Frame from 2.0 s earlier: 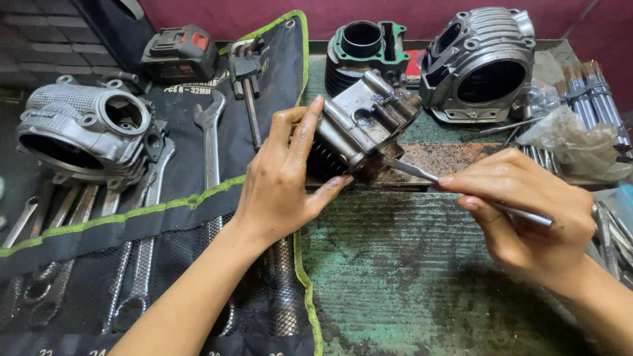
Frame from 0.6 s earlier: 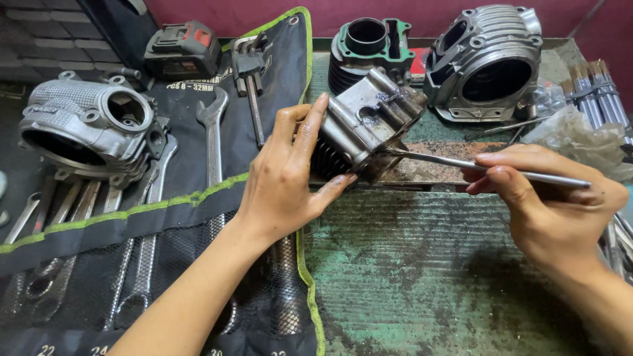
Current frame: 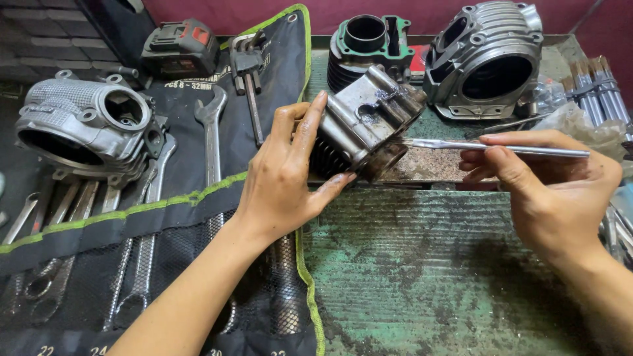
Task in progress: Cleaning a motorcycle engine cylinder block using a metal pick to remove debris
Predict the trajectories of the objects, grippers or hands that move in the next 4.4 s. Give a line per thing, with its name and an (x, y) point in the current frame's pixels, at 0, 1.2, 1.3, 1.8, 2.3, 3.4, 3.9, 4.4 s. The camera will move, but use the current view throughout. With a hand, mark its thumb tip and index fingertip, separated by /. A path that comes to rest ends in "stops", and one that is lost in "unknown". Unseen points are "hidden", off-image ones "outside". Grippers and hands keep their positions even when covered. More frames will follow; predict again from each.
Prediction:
slim flat-tipped metal pick: (494, 147) (473, 188) (478, 183) (471, 189) (466, 196) (466, 197) (467, 197) (471, 191)
right hand: (488, 145)/(487, 141) (462, 186)/(462, 179) (468, 183)/(466, 174) (462, 188)/(459, 181) (456, 194)/(452, 186) (456, 197)/(448, 190) (457, 195)/(451, 186) (461, 192)/(456, 183)

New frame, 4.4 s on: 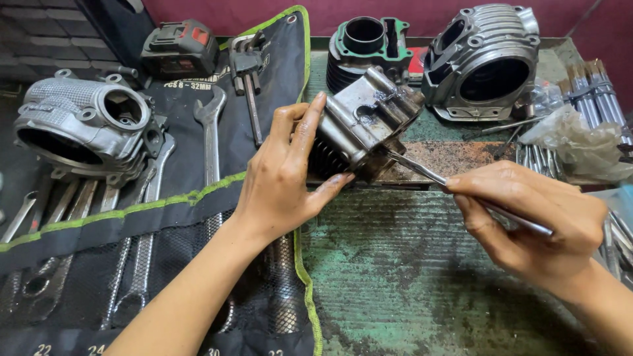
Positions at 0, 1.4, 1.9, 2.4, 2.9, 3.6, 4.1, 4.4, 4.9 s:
slim flat-tipped metal pick: (468, 192) (469, 190) (466, 193) (469, 193) (509, 175) (480, 168) (463, 176) stops
left hand: (347, 171)/(318, 97) (347, 172)/(319, 97) (347, 171)/(320, 97) (353, 172)/(320, 98) (334, 167)/(315, 85) stops
right hand: (458, 192)/(453, 184) (460, 189)/(457, 182) (455, 194)/(451, 185) (459, 196)/(451, 183) (499, 173)/(494, 165) (472, 167)/(464, 156) (455, 179)/(446, 169) stops

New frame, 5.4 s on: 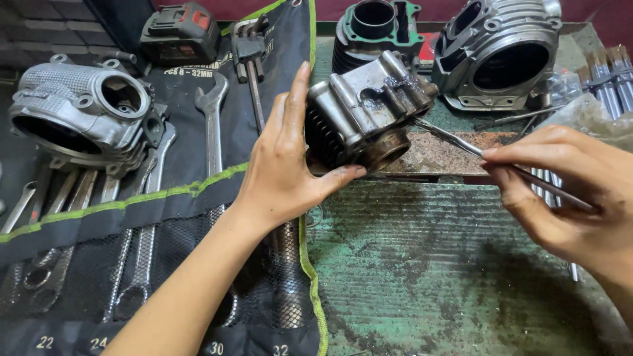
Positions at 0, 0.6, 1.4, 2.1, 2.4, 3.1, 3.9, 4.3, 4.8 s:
dirty finned engine cylinder block: (373, 110) (374, 110) (385, 123) stops
slim flat-tipped metal pick: (505, 165) (508, 156) (520, 165) (472, 161) (500, 173) (484, 175) (480, 173) (503, 174) (490, 163)
left hand: (364, 170)/(301, 66) (362, 153)/(317, 90) (364, 161)/(339, 71) stops
right hand: (493, 170)/(487, 153) (495, 161)/(495, 143) (499, 166)/(501, 152) (456, 163)/(448, 145) (486, 172)/(475, 159) (466, 183)/(457, 158) (459, 179)/(455, 156) (488, 174)/(476, 155) (473, 164)/(459, 145)

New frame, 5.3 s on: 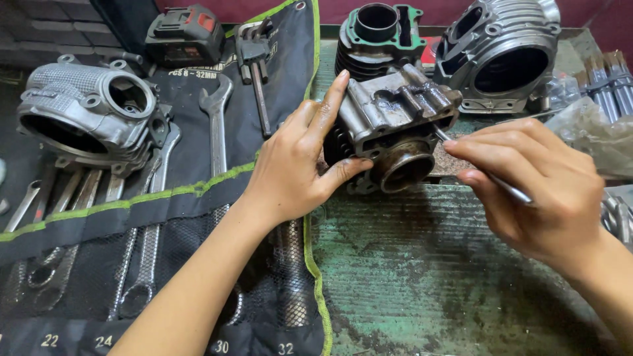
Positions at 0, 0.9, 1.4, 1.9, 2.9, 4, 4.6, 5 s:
slim flat-tipped metal pick: (482, 165) (522, 175) (489, 167) (474, 173) (474, 159) (458, 161) (461, 151) (458, 157)
right hand: (460, 167)/(453, 148) (520, 177)/(488, 158) (473, 169)/(457, 155) (467, 185)/(448, 160) (454, 165)/(447, 144) (444, 165)/(431, 147) (441, 148)/(433, 129) (439, 158)/(429, 138)

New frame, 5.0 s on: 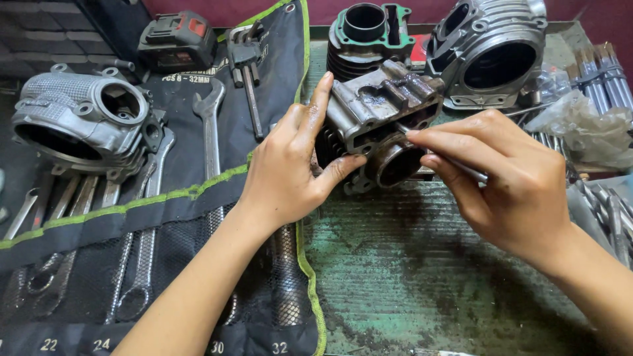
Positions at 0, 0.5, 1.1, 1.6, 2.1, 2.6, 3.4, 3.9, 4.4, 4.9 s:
slim flat-tipped metal pick: (442, 152) (464, 147) (459, 146) (455, 146) (463, 148) (466, 149) (496, 157) (495, 156) (489, 150) (475, 152)
right hand: (423, 154)/(412, 135) (445, 146)/(439, 129) (439, 145)/(439, 125) (431, 138)/(438, 128) (439, 143)/(445, 132) (443, 145)/(444, 128) (485, 159)/(468, 141) (490, 150)/(468, 141) (481, 154)/(464, 140) (464, 157)/(450, 141)

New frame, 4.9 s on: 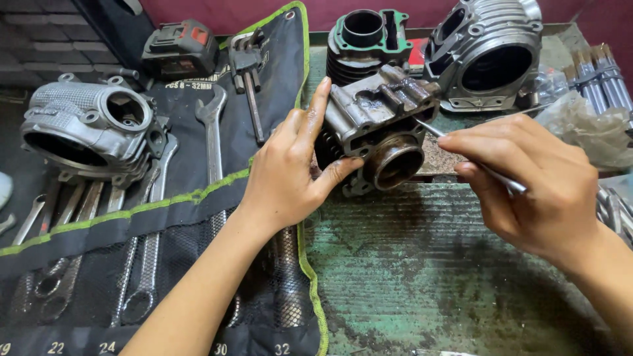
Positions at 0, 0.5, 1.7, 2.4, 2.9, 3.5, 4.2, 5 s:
slim flat-tipped metal pick: (470, 155) (457, 167) (444, 168) (423, 170) (418, 166) (437, 166) (449, 168) (452, 176)
right hand: (459, 160)/(445, 145) (450, 178)/(434, 157) (432, 178)/(422, 153) (412, 184)/(399, 158) (407, 179)/(392, 149) (429, 175)/(415, 156) (449, 186)/(428, 162) (457, 194)/(438, 170)

